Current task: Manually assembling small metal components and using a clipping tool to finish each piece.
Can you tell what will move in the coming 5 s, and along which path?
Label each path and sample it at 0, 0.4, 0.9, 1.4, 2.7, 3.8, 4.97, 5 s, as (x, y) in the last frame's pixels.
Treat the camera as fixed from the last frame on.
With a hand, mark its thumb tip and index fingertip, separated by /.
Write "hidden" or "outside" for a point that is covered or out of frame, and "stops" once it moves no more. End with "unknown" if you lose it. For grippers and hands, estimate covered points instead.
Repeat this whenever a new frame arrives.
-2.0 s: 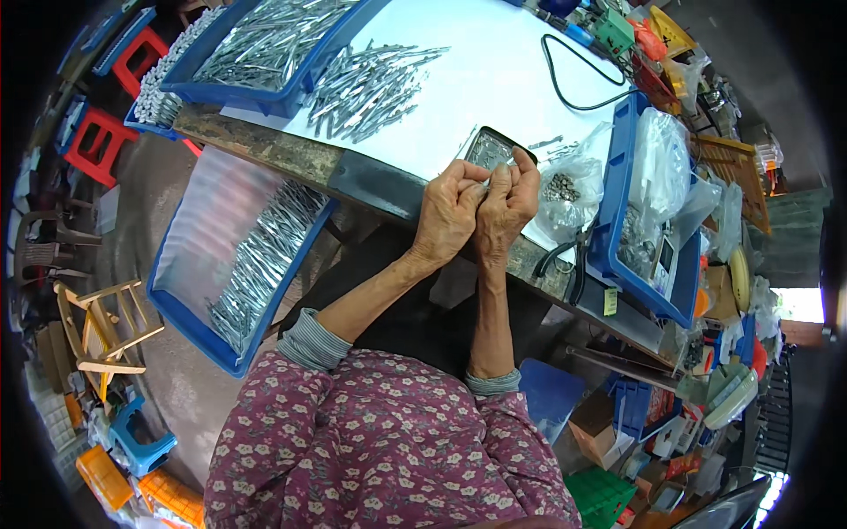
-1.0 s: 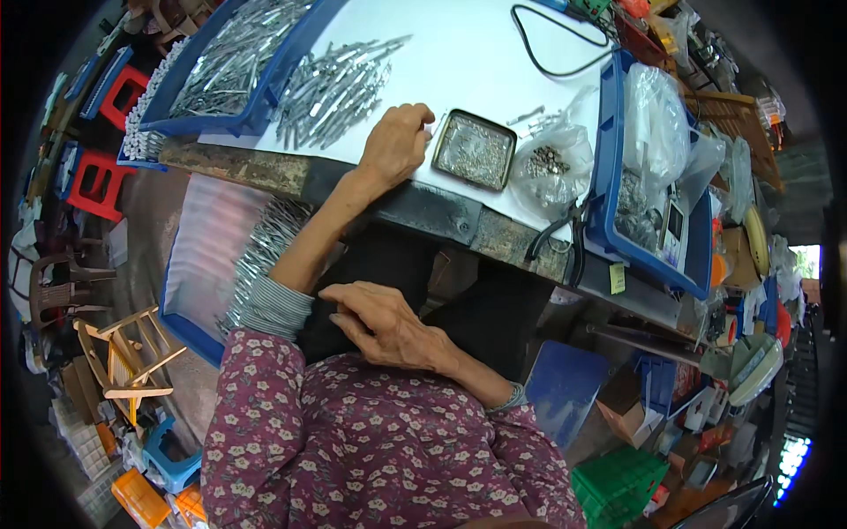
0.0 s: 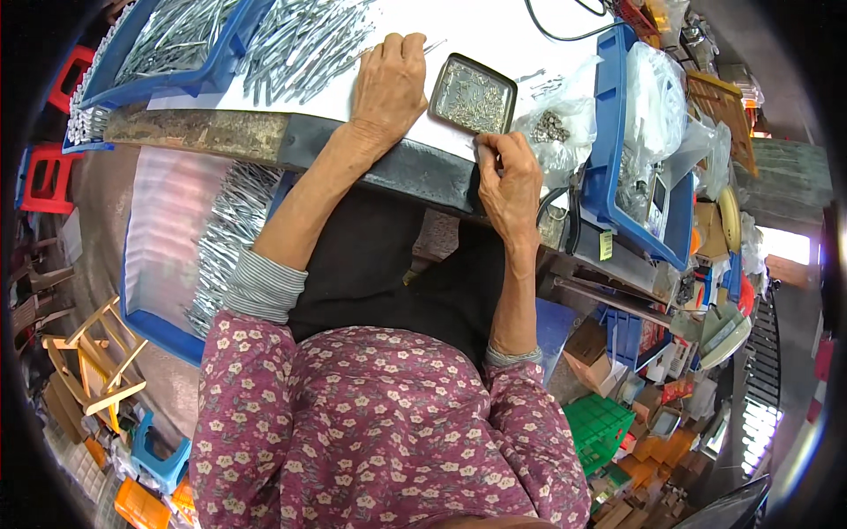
thin silver metal strip: (427, 49) (420, 45) (427, 46) (429, 46) (497, 78) (486, 53) (480, 61) (481, 61)
left hand: (407, 68)/(419, 40) (400, 66)/(412, 37) (406, 65)/(415, 42) (407, 69)/(420, 40) (489, 81)/(494, 74) (483, 69)/(489, 59) (479, 57)/(489, 57) (478, 57)/(489, 57)
right hand: (486, 146)/(486, 140) (476, 145)/(479, 145) (481, 151)/(484, 147) (485, 148)/(488, 145) (490, 99)/(496, 99) (488, 85)/(489, 83) (499, 64)/(494, 67) (498, 63)/(494, 67)

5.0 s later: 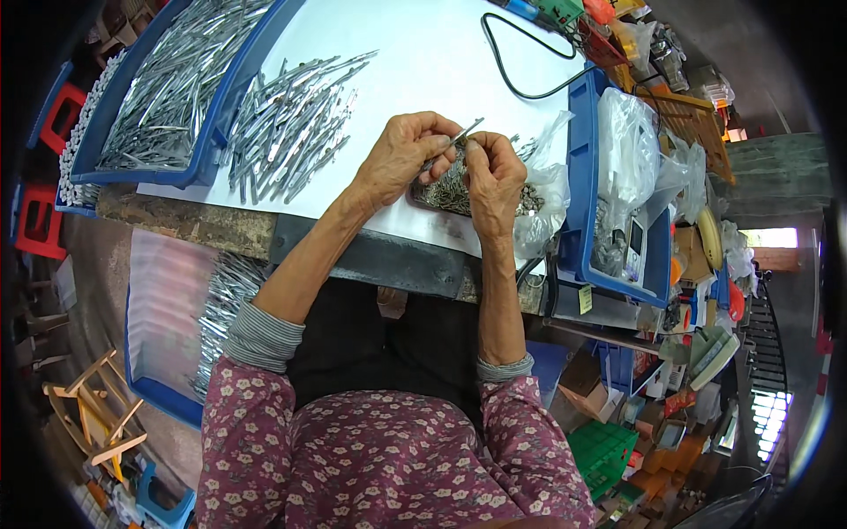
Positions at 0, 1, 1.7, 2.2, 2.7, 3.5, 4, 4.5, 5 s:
left hand: (452, 140)/(462, 137) (449, 143)/(456, 146) (450, 148)/(455, 155) (446, 146)/(451, 150) (441, 148)/(447, 152) (444, 141)/(450, 140) (450, 147)/(455, 142) (450, 152)/(460, 148) (450, 153)/(455, 150)
right hand: (471, 142)/(467, 146) (471, 149)/(465, 151) (470, 147)/(465, 151) (464, 148)/(460, 153) (467, 150)/(460, 156) (482, 145)/(471, 151) (481, 134)/(472, 142) (496, 152)/(486, 151) (523, 210)/(526, 202)

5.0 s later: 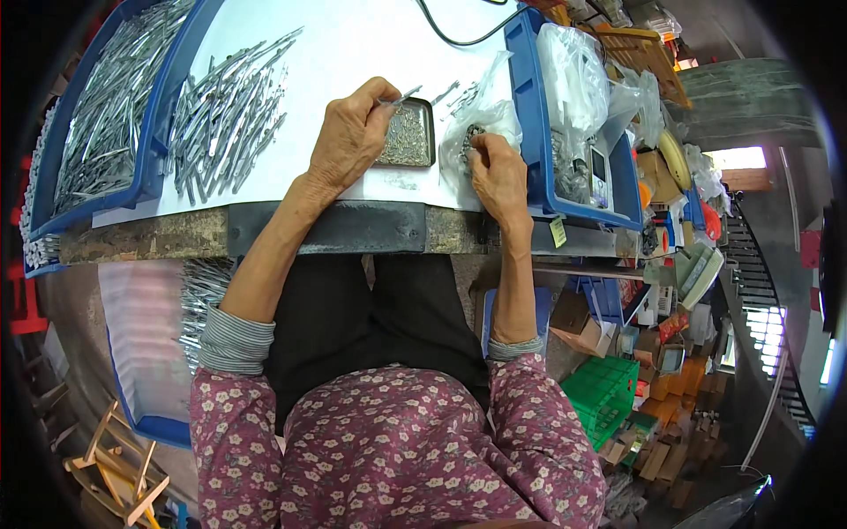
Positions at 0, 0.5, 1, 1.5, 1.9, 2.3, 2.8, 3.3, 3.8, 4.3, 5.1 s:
right hand: (476, 152)/(478, 145) (466, 148)/(474, 137) (470, 142)/(474, 145) (489, 139)/(488, 135) (406, 105)/(407, 98) (401, 102)/(408, 91) (400, 101)/(406, 91) (403, 102)/(421, 87) (398, 100)/(415, 86) (415, 88)/(410, 84) (394, 92)/(410, 77)

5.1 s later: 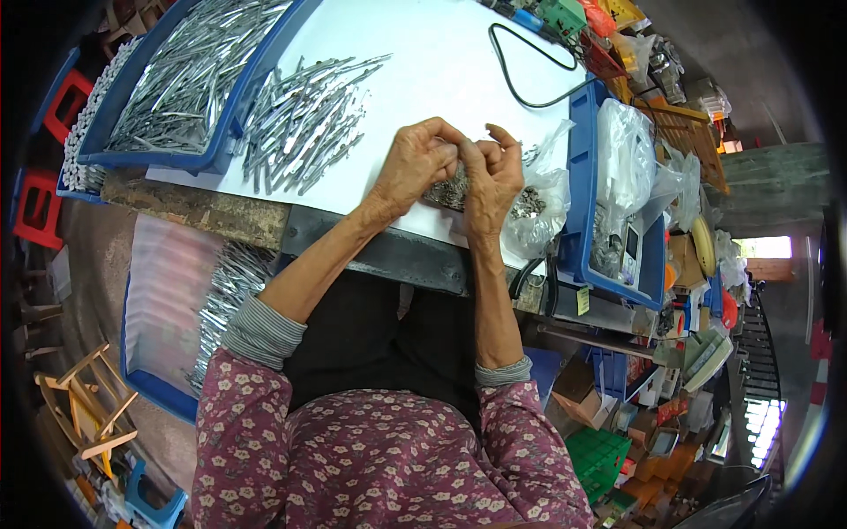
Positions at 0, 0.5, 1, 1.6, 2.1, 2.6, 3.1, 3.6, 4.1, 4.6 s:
small rectangular metal tray of tiny parts: (449, 185) (449, 185) (449, 185) (449, 185) (449, 185) (449, 185) (449, 185) (450, 156) (470, 122) (497, 133)
black needle-nose pliers: (539, 272) (539, 272) (539, 272) (539, 272) (539, 272) (542, 272) (542, 291) (553, 289) (552, 299) (531, 294)
thin silver metal strip: (462, 149) (480, 151) (427, 110) (430, 132) (437, 144) (444, 148) (431, 146) (411, 125) (430, 95) (452, 114)
left hand: (455, 151)/(466, 149) (468, 160)/(471, 149) (413, 122)/(422, 114) (429, 142)/(426, 123) (433, 154)/(434, 135) (435, 158)/(437, 139) (421, 155)/(430, 132) (401, 141)/(403, 123) (426, 111)/(423, 94) (447, 119)/(443, 108)
right hand: (471, 142)/(486, 130) (496, 147)/(502, 134) (493, 170)/(493, 156) (502, 306)/(507, 292) (520, 301)/(555, 280) (507, 295)/(552, 267) (525, 335)/(563, 296) (543, 325)/(568, 294) (541, 329)/(568, 304) (508, 332)/(528, 298)

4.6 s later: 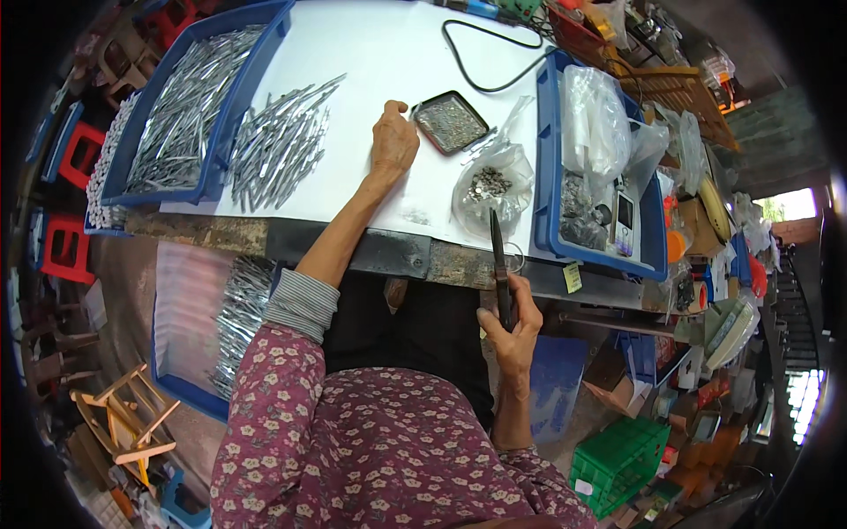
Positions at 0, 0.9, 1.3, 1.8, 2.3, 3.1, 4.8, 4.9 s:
black needle-nose pliers: (502, 272) (440, 239) (425, 219) (424, 221) (455, 205) (428, 232) (424, 281) (419, 280)
thin silver metal strip: (410, 115) (363, 189) (376, 222) (384, 225) (387, 230) (354, 231) (382, 215) (378, 212)
left hand: (406, 121)/(402, 112) (359, 199)/(374, 188) (373, 229)/(379, 217) (380, 236)/(387, 225) (382, 241)/(387, 231) (342, 215)/(354, 212) (372, 228)/(368, 225) (368, 221)/(366, 221)
right hand: (483, 313)/(501, 277) (422, 286)/(428, 255) (407, 259)/(419, 233) (422, 258)/(427, 228) (438, 250)/(448, 218) (423, 265)/(432, 233) (417, 333)/(408, 304) (412, 329)/(403, 301)

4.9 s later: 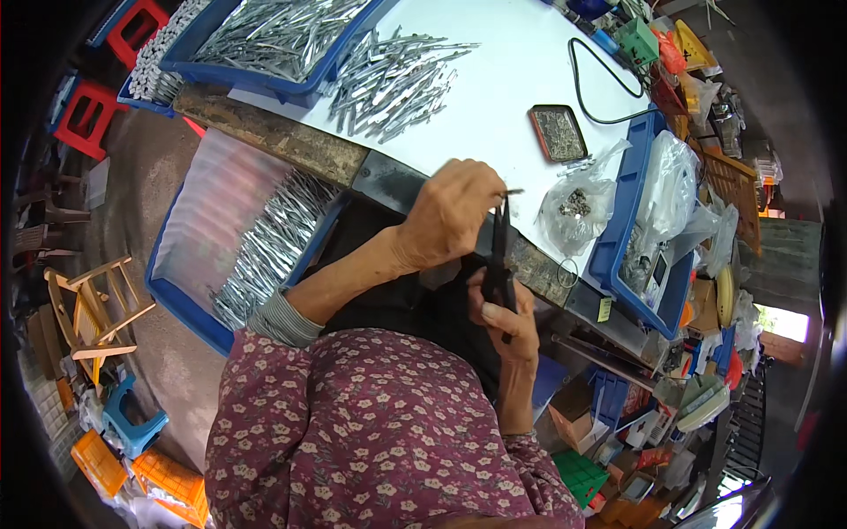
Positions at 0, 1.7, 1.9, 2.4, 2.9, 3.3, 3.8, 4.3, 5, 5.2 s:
black needle-nose pliers: (499, 267) (521, 214) (562, 247) (515, 242) (501, 250) (494, 256) (496, 270) (463, 272) (482, 270) (490, 266)
thin silver metal strip: (506, 193) (475, 188) (480, 191) (448, 197) (447, 207) (454, 196) hidden hidden hidden hidden
thin silver metal strip: hidden (490, 210) (494, 213) (470, 210) (465, 219) (480, 220) (503, 200) hidden hidden hidden
thin silver metal strip: hidden hidden hidden hidden hidden hidden hidden hidden (426, 92) (448, 111)
left hand: (492, 197)/(491, 197) (481, 217)/(484, 209) (486, 217)/(487, 211) (469, 190)/(481, 187) (466, 191)/(474, 189) (482, 202)/(478, 203) (491, 212)/(492, 202) (416, 83)/(406, 79) (418, 101)/(418, 96) (443, 119)/(439, 116)
right hand: (486, 312)/(476, 281) (508, 246)/(532, 224) (533, 243)/(561, 222) (497, 270)/(528, 243) (496, 275)/(525, 247) (474, 287)/(501, 262) (493, 309)/(473, 289) (454, 313)/(445, 290) (465, 311)/(462, 285) (470, 303)/(475, 275)

